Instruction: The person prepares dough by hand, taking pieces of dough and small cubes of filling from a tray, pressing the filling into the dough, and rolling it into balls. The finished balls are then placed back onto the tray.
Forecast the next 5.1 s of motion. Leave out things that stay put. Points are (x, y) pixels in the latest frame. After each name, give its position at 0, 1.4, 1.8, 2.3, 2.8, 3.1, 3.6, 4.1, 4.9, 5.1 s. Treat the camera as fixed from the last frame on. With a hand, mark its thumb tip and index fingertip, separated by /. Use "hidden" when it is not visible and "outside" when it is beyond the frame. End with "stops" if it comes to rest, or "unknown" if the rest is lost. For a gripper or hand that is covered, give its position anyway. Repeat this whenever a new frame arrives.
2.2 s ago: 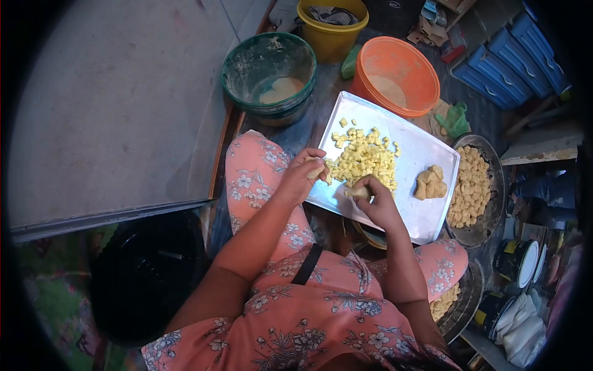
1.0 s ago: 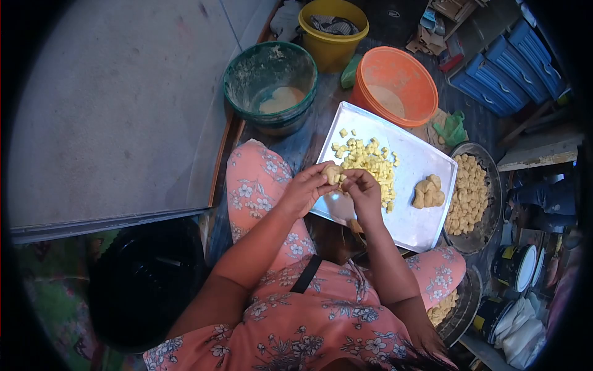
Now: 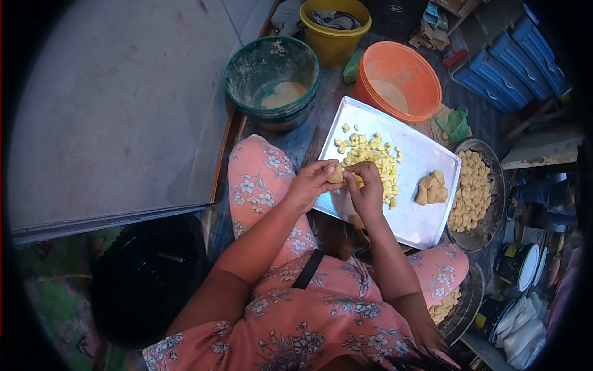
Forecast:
small dough ball: (336, 173) (420, 151) stops
small dough ball: (357, 221) (350, 194) (346, 192) (345, 188) (343, 185) (334, 204) (423, 169) stops
large lump of dough: (431, 188) (431, 188) (431, 188) (431, 188) (431, 188) (431, 188) (422, 190) (448, 194) (322, 189) (313, 178)
small dough piece: hidden hidden hidden hidden hidden hidden hidden hidden (415, 198) (417, 212)
left hand: (332, 164)/(338, 160) (348, 189)/(355, 186) (345, 191)/(351, 181) (342, 193)/(349, 177) (339, 181)/(347, 170) (343, 181)/(345, 159) (337, 173)/(346, 163) (335, 172)/(345, 170) (316, 180)/(323, 169) (302, 169)/(310, 159)
right hand: (347, 173)/(349, 169) (377, 200)/(378, 194) (356, 195)/(358, 188) (355, 195)/(359, 184) (348, 193)/(352, 180) (334, 206)/(334, 193) (420, 168)/(434, 151) (449, 188)/(448, 178) (415, 199)/(423, 187) (387, 193)/(392, 182)

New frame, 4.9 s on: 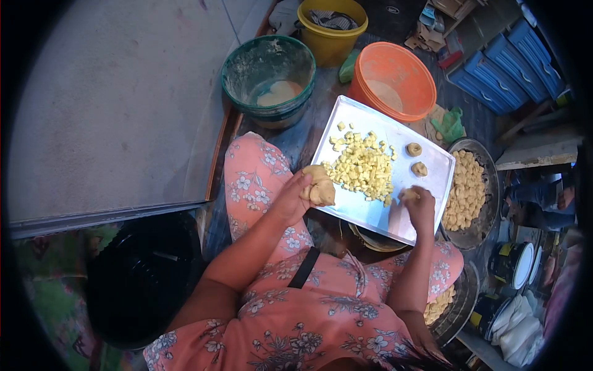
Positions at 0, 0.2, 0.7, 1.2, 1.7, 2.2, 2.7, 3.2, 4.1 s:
large lump of dough: (318, 185) (309, 174) (302, 164) (302, 163) (312, 170) (314, 172) (321, 183) (307, 169) (309, 170)
small dough piece: (410, 195) (411, 208) stops
small dough ball: hidden hidden hidden hidden hidden hidden hidden (409, 168) (437, 183)
left hand: (312, 177)/(319, 166) (298, 165)/(306, 156) (295, 160)/(301, 147) (300, 159)/(303, 148) (311, 175)/(313, 157) (324, 173)/(322, 165) (321, 171)/(324, 166) (308, 159)/(315, 156) (295, 158)/(306, 149)
right hand: (409, 196)/(417, 185) (382, 191)/(387, 180) (327, 179)/(324, 170) (329, 169)/(332, 164) (326, 178)/(334, 162) (330, 186)/(332, 166) (333, 197)/(334, 176) (402, 174)/(412, 155) (325, 165)/(328, 154)

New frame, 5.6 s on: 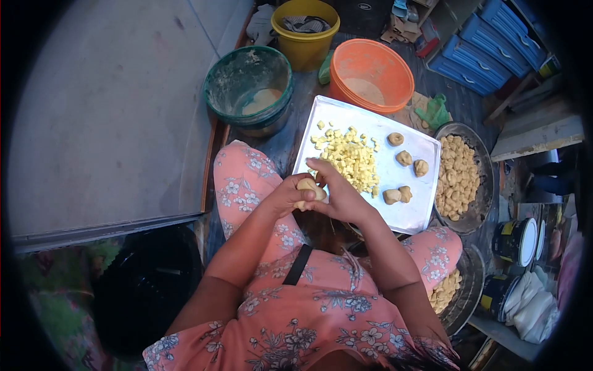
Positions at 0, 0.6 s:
large lump of dough: (309, 192) (308, 180)
left hand: (314, 188)/(319, 181) (307, 184)/(314, 167)
right hand: (311, 196)/(308, 172) (400, 174)/(402, 163)

